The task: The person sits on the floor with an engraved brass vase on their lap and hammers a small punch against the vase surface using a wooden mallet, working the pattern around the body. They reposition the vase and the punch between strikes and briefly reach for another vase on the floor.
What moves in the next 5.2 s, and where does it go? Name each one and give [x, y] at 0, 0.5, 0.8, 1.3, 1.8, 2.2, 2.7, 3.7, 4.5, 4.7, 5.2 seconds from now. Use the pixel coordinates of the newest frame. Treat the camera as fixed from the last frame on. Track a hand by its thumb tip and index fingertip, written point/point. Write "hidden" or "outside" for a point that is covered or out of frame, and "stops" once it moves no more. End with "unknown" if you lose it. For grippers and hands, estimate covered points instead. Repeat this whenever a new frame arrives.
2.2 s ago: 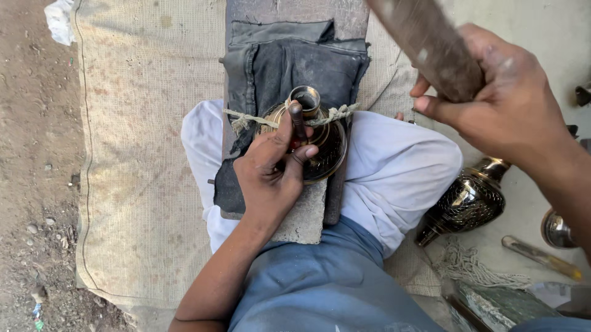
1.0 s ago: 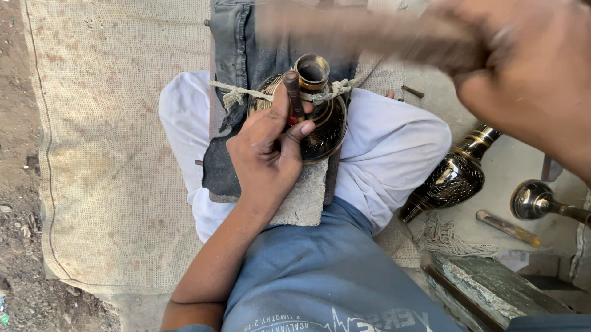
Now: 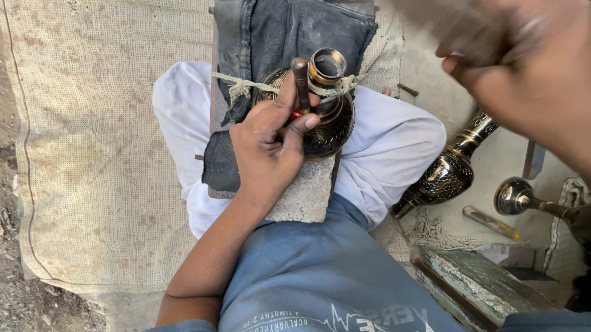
wooden mallet stick: [457, 28] [420, 57] [376, 28] [358, 60] [418, 40] [423, 0] [425, 27] [379, 172] [372, 154] stops
slim metal punch: [302, 86] [299, 113] [261, 106] [250, 97] [283, 72] [295, 59] [298, 70] [126, 133] [178, 224] [190, 237] [185, 184]
left hand: [309, 117]/[299, 70] [316, 116]/[309, 116] [297, 123]/[264, 80] [298, 104]/[272, 73] [298, 104]/[278, 50] [297, 98]/[292, 35] [295, 103]/[291, 72] [155, 126]/[113, 102] [187, 214]/[182, 219] [204, 230]/[197, 232] [204, 177]/[198, 166]
right hand: [444, 59]/[440, 40] [518, 59]/[489, 9] [506, 65]/[481, 11] [480, 81]/[459, 44] [489, 51]/[456, 10] [476, 17]/outside [464, 26]/outside [390, 181]/[403, 170] [414, 57]/[436, 48] [392, 56]/[404, 53] [430, 96]/[460, 79]

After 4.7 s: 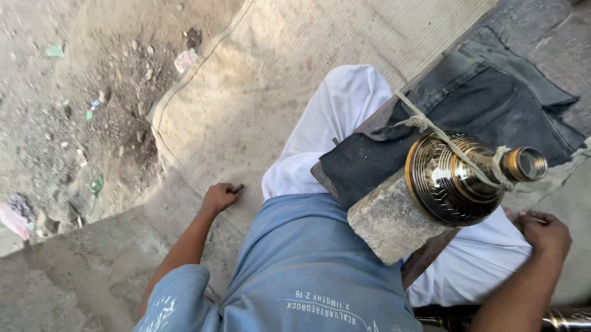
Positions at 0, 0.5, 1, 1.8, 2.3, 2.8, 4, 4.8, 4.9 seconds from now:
wooden mallet stick: [427, 256] [427, 256] [427, 256] [427, 256] [427, 256] [427, 256] [400, 270] [461, 287] [442, 281]
slim metal punch: [236, 189] [252, 144] hidden hidden hidden hidden hidden [270, 127] [270, 127]
thick dark metal punch: hidden hidden hidden [528, 316] [548, 306] [574, 313] [362, 205] [442, 208] [451, 214]
left hand: [248, 193]/[242, 190] [281, 159]/[283, 148] [357, 150]/[361, 135] [345, 147]/[346, 128] unknown
right hand: [509, 195]/[522, 202] [517, 257]/[561, 269] outside outside [545, 281]/[567, 288] outside/[589, 295] [411, 287]/[444, 285] [438, 279]/[461, 278] [422, 278]/[442, 273]

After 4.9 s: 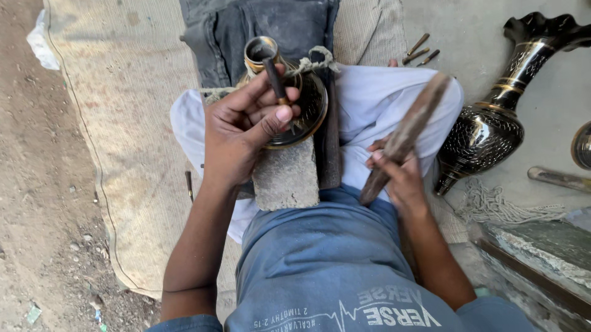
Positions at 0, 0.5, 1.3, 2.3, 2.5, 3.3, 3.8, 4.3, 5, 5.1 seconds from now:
wooden mallet stick: [407, 135] [423, 98] [469, 86] [458, 89] [445, 88] [421, 87] [520, 81] [413, 99] [483, 69] [511, 67]
thick dark metal punch: [277, 85] [333, 101] [325, 103] [310, 111] [305, 107] [290, 109] [287, 112] [280, 111] [271, 110] [278, 113]
left hand: [287, 116]/[275, 68] [325, 120]/[333, 87] [308, 123]/[322, 91] [286, 128]/[304, 102] [290, 126]/[301, 100] [271, 132]/[282, 107] [271, 132]/[274, 104] [260, 134]/[262, 108] [252, 134]/[257, 121] [251, 141]/[259, 127]
right hand: [372, 150]/[381, 130] [381, 157]/[399, 128] [438, 102]/[436, 78] [447, 105]/[436, 94] [445, 105]/[436, 94] [423, 107]/[426, 79] [412, 104]/[416, 78] [399, 101]/[389, 79] [390, 102]/[396, 68] [387, 104]/[392, 70]

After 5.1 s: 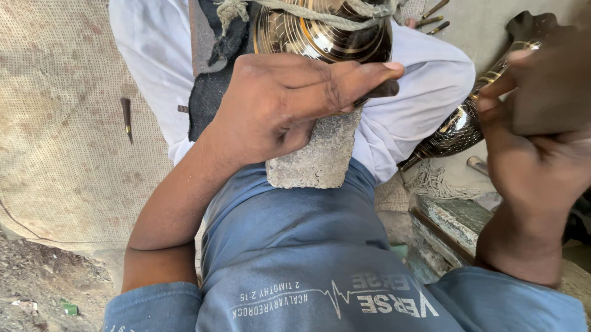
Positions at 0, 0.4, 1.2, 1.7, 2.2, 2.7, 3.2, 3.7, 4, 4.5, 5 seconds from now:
wooden mallet stick: [554, 88] [551, 100] [437, 84] [410, 40] [422, 87] [423, 80] [403, 58] [421, 57] [428, 76] [420, 60] [478, 29]
thick dark metal punch: [381, 89] [371, 88] [324, 88] [298, 88] hidden hidden hidden hidden hidden hidden [301, 71]
left hand: [320, 112]/[350, 101] [313, 102]/[361, 76] [293, 100]/[329, 81] [281, 91]/[308, 93] [288, 85]/[303, 89] [281, 90]/[293, 86] [299, 85]/[314, 83] [289, 88]/[319, 81] [299, 82]/[321, 84] [290, 77]/[318, 67] [297, 83]/[309, 71]
right hand: [486, 108]/[520, 75] [487, 104]/[515, 77] [485, 103]/[493, 70] [493, 117]/[498, 69] [494, 111]/[503, 60] [500, 102]/[512, 46] [493, 109]/[492, 60] [511, 98]/[524, 38] [498, 94]/[521, 32] [511, 99]/[514, 34] [491, 88]/[528, 20]

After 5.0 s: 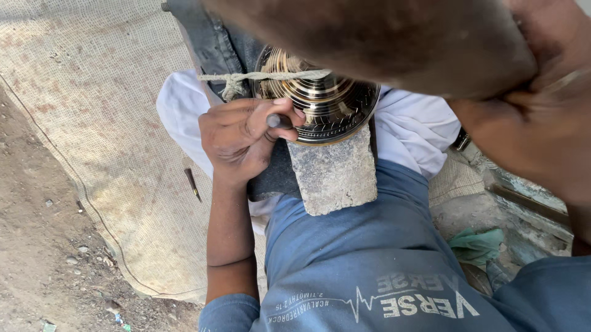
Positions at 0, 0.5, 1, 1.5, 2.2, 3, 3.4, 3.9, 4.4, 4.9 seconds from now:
wooden mallet stick: [397, 41] [376, 89] [380, 74] [370, 59] [472, 24] outside [440, 47] outside [453, 53] [457, 39]
thick dark metal punch: [279, 121] [278, 118] [277, 114] [277, 111] [256, 79] [356, 81] [353, 94] [353, 87] hidden hidden
left hand: [282, 128]/[281, 121] [281, 118]/[287, 113] [275, 116]/[281, 116] [278, 112]/[281, 99] [284, 100]/[249, 56] [337, 97]/[363, 52] [331, 104]/[353, 68] [335, 103]/[358, 61] [333, 114]/[361, 71] [329, 103]/[345, 68]
right hand: [437, 80]/[432, 21] [463, 74]/[433, 32] [438, 60]/[426, 22] [457, 63]/[435, 16] [426, 91]/[442, 65] [490, 26]/outside [522, 37]/[515, 0] [527, 26]/outside [536, 48]/[534, 8] [541, 24]/outside

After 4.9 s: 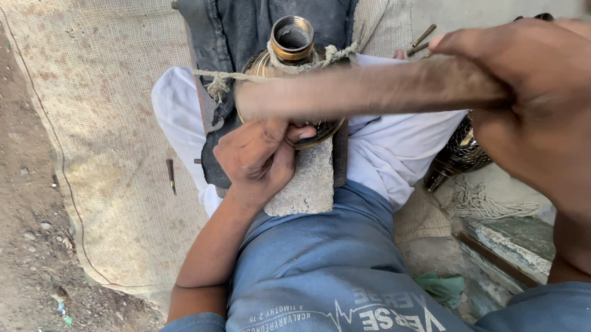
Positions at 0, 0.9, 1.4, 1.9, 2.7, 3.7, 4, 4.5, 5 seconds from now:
wooden mallet stick: [397, 89] [525, 35] [478, 20] [410, 56] [326, 91] [319, 94] [409, 25] [323, 105] [379, 94]
thick dark metal punch: hidden [308, 109] [294, 104] [306, 104] [244, 122] [226, 117] [223, 107] [244, 113] [267, 120]
left hand: [286, 125]/[295, 94] [295, 126]/[304, 86] [297, 118]/[289, 78] [291, 124]/[299, 84] [261, 125]/[254, 114] [246, 122]/[240, 116] [241, 117]/[221, 83] [242, 120]/[236, 107] [245, 121]/[272, 104]
right hand: [468, 89]/[467, 42] [467, 84]/[456, 33] [498, 64]/[507, 11] [478, 85]/[454, 44] [403, 108]/[369, 61] [393, 106]/[363, 54] [376, 74]/[368, 46] [393, 124]/[372, 72] [395, 130]/[418, 107]

